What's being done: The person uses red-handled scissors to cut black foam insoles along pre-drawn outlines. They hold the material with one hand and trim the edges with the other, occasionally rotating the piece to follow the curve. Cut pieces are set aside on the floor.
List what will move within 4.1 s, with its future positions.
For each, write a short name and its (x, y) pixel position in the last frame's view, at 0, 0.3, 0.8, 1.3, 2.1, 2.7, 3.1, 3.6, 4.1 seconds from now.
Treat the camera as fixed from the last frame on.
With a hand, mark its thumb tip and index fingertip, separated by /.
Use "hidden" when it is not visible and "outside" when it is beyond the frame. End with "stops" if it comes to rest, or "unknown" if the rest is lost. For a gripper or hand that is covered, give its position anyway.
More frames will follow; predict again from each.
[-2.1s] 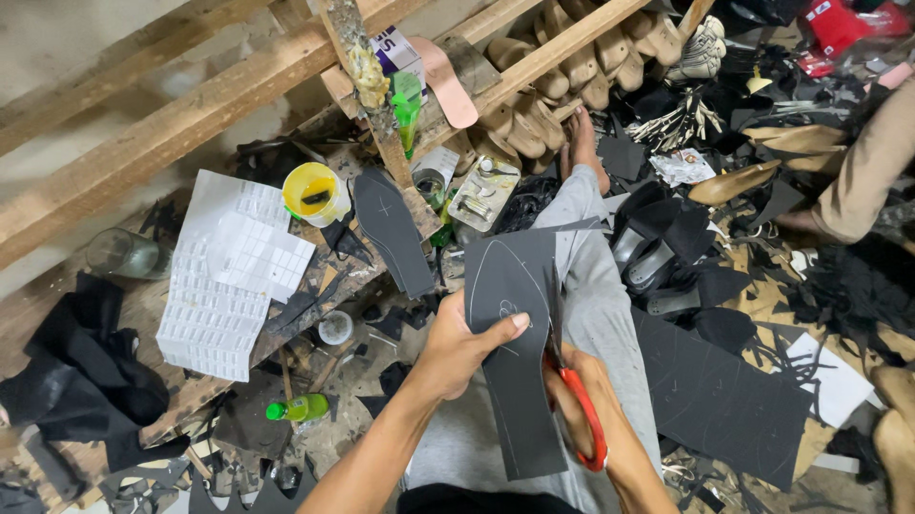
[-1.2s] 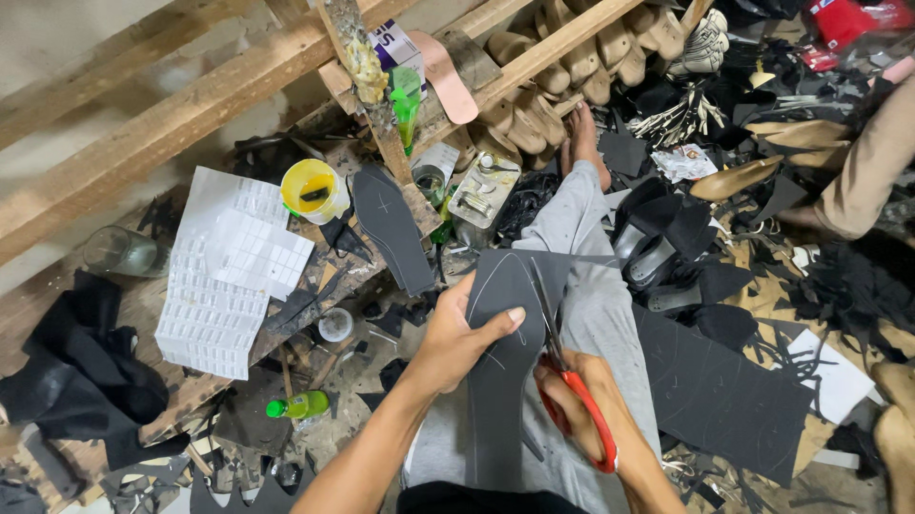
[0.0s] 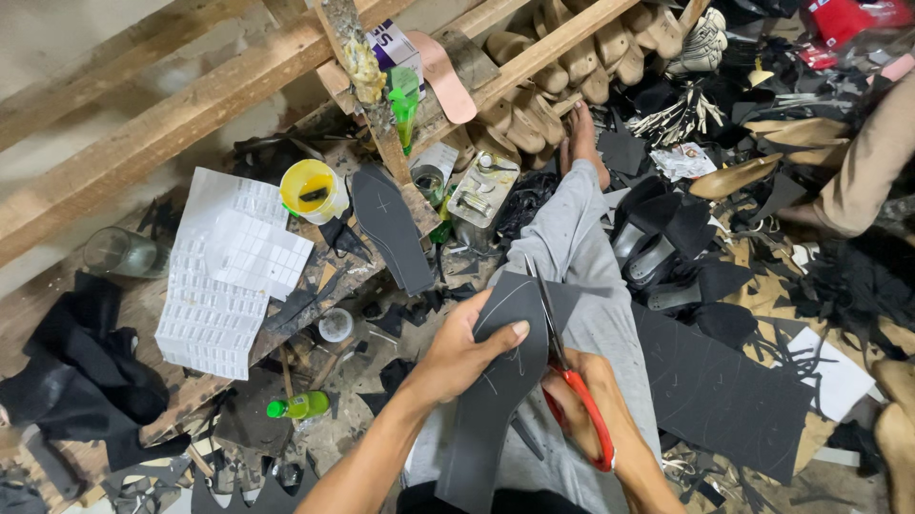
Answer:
red-handled scissors: (562, 367) (562, 362) (564, 364) (562, 364) (563, 368) (548, 362) (547, 356) (554, 359) (557, 364)
black foam insole: (496, 378) (486, 381) (482, 389) (479, 390) (453, 385) (446, 301) (422, 301) (426, 282) (431, 266)
left hand: (525, 326)/(531, 301) (520, 332)/(522, 305) (529, 342)/(532, 315) (528, 349)/(537, 324) (516, 357)/(533, 324) (504, 319)/(498, 303) (501, 306)/(492, 297) (501, 302)/(497, 293) (503, 303)/(501, 288)
right hand: (543, 373)/(547, 384) (549, 378)/(554, 387) (550, 378)/(551, 387) (544, 372)/(539, 373) (542, 379)/(554, 395) (529, 368)/(535, 387) (521, 358)/(523, 366) (528, 365)/(540, 386) (531, 368)/(550, 393)

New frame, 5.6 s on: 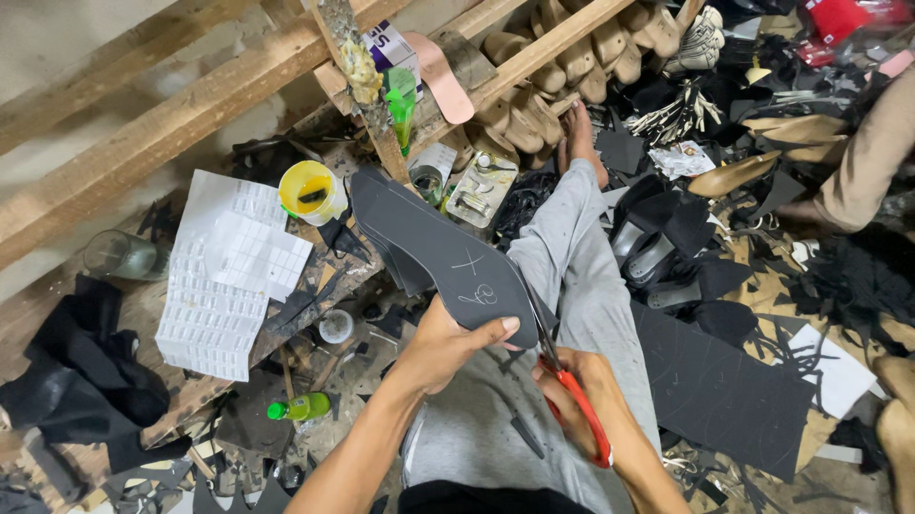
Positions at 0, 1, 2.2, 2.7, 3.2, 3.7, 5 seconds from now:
black foam insole: (446, 257) (475, 278) (498, 306) (499, 311) (498, 311) (500, 329) (507, 358)
left hand: (516, 322)/(514, 299) (509, 307)/(504, 295) (520, 340)/(520, 318) (521, 341)/(519, 324) (522, 340)/(522, 323) (515, 311)/(518, 301) (494, 285)/(505, 281)
right hand: (537, 371)/(553, 391) (530, 381)/(535, 388) (538, 384)/(548, 394) (537, 388)/(537, 384) (538, 389)/(536, 392) (539, 388)/(529, 376) (546, 391)/(536, 393)

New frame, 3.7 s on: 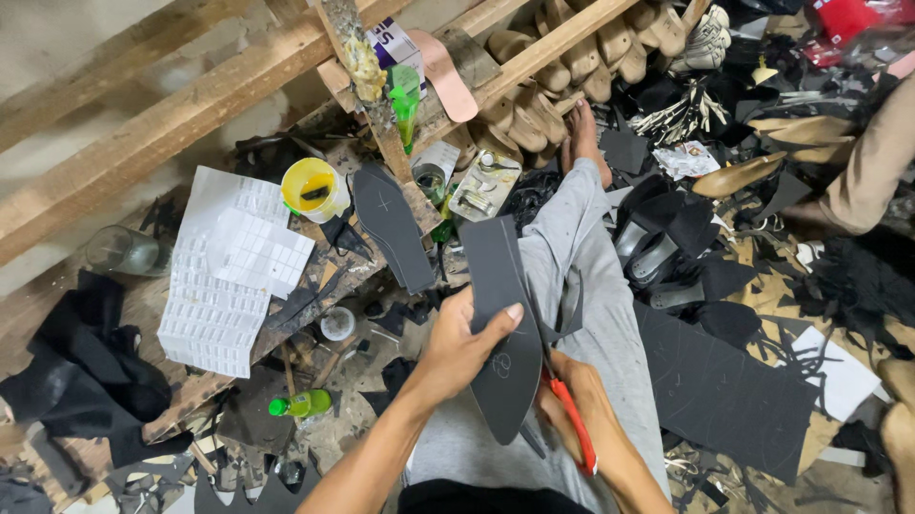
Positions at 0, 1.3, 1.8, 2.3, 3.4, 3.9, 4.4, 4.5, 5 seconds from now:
red-handled scissors: (552, 378) (555, 386) (563, 374) (563, 365) (580, 336) (585, 336) (595, 343) (608, 342) (621, 347)
black foam insole: (502, 328) (508, 358) (525, 386) (515, 371) (518, 283) (531, 290) (542, 299) (540, 280) (551, 216)
left hand: (517, 310)/(520, 301) (496, 285)/(507, 281) (518, 305)/(527, 295) (504, 288)/(496, 307) (522, 305)/(527, 295) (535, 310)/(539, 304) (542, 312)/(553, 299) (531, 296)/(552, 282) (474, 210)/(566, 207)
right hand: (540, 388)/(530, 376) (547, 391)/(537, 393) (552, 385)/(536, 373) (555, 373)/(549, 381) (544, 350)/(549, 351) (549, 351)/(543, 338) (554, 351)/(555, 347) (571, 355)/(565, 349) (590, 348)/(575, 356)

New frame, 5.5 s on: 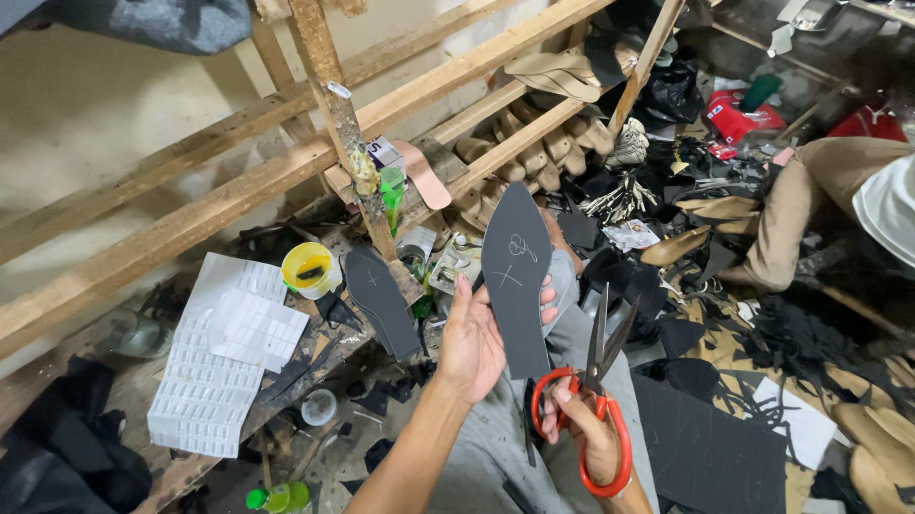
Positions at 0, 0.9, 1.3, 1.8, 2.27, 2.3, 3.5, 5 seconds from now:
red-handled scissors: (590, 388) (583, 364) (548, 364) (553, 371) (562, 376) (564, 374) (670, 494) outside
black foam insole: (518, 278) (500, 304) (391, 295) (381, 298) stops
long black foam sheet with outlines: (708, 451) (708, 451) (708, 451) (708, 451) (708, 451) (708, 451) (696, 435) outside
left hand: (456, 273)/(528, 270) (485, 317)/(505, 306) (397, 298)/(369, 284) (396, 338)/(406, 334) (401, 314)/(356, 295) (400, 308)/(354, 289) (507, 388)/(507, 358) (664, 404)/(657, 367)
right hand: (563, 386)/(553, 394) (564, 362)/(533, 367) (522, 365)/(508, 374) (527, 368)/(513, 387) (539, 372)/(525, 389) (540, 372)/(526, 388) (684, 460)/(673, 457) outside

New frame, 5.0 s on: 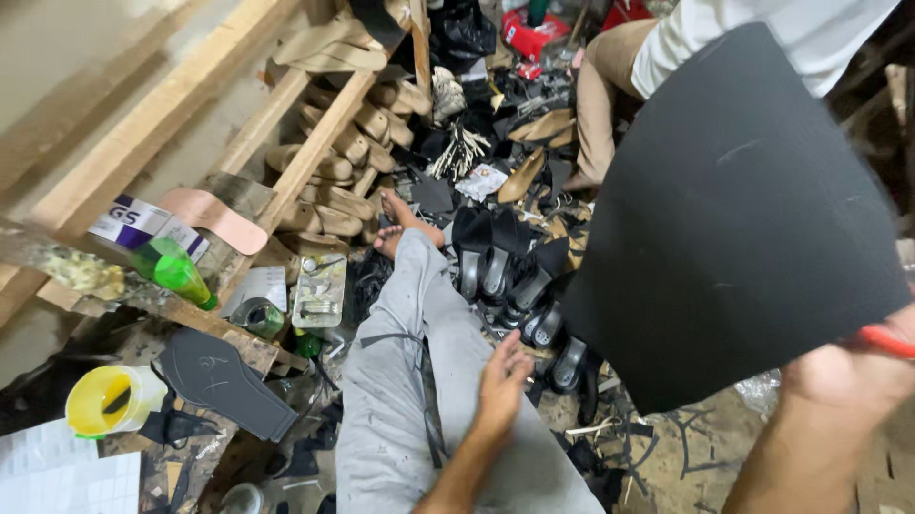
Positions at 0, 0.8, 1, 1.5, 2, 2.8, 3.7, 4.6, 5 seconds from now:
red-handled scissors: (886, 340) (693, 275) (648, 307) (626, 346) outside (463, 479) (462, 439) (467, 399) (450, 381)
long black foam sheet with outlines: (736, 228) (513, 286) (486, 324) (470, 353) (480, 344) (474, 350) (467, 351) stops
left hand: (538, 345)/(524, 312) (366, 402)/(350, 368) (357, 412)/(348, 379) (371, 416)/(347, 375) (370, 392)/(351, 342) (370, 406)/(346, 360) (364, 418)/(341, 375) (363, 428)/(349, 384) (376, 442)/(366, 401)
right hand: (878, 266)/(866, 243) (660, 222)/(687, 202) (618, 261)/(647, 240) (597, 357)/(615, 345) (462, 505)/(458, 499) (444, 485)/(447, 513) (450, 446)/(470, 473) (459, 411)/(487, 422) (434, 389)/(459, 407)

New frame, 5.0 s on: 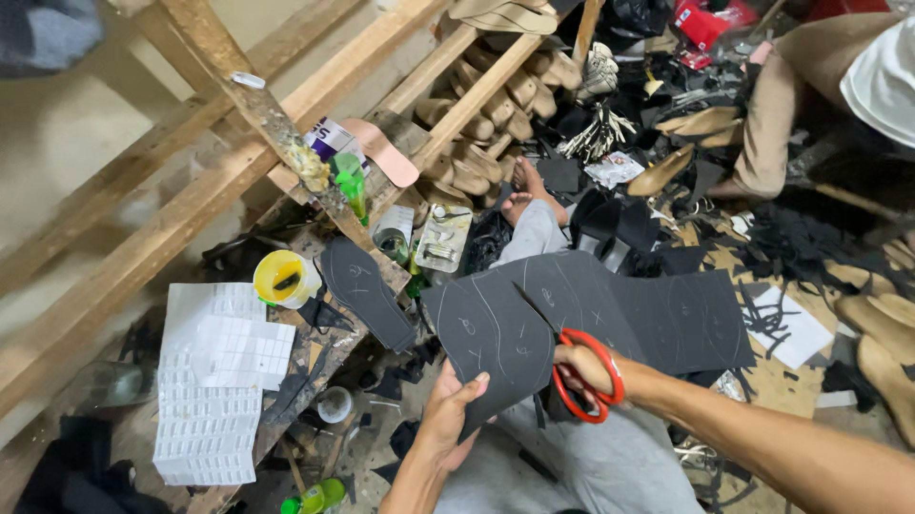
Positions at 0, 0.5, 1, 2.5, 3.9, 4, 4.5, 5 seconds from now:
red-handled scissors: (565, 347) (562, 332) (563, 311) (533, 356) (548, 363) (556, 372) (550, 358) (549, 358)
long black foam sheet with outlines: (586, 321) (609, 329) (671, 323) stops
black foam piece with two insole outlines: hidden (490, 349) (497, 370) (373, 296) (400, 248) (407, 215) (479, 187) (478, 188)
left hand: (489, 378)/(483, 341) (493, 390)/(488, 349) (464, 381)/(467, 352) (459, 302)/(455, 288) (459, 281)/(445, 266) (446, 266)/(435, 249) (486, 261)/(483, 237) (484, 261)/(480, 242)
right hand: (547, 350)/(569, 374) (538, 333)/(556, 354) (550, 327)/(555, 340) (505, 357)/(507, 349) (526, 373)/(539, 386) (529, 385)/(539, 387) (526, 368)/(538, 361) (528, 365)/(540, 366)

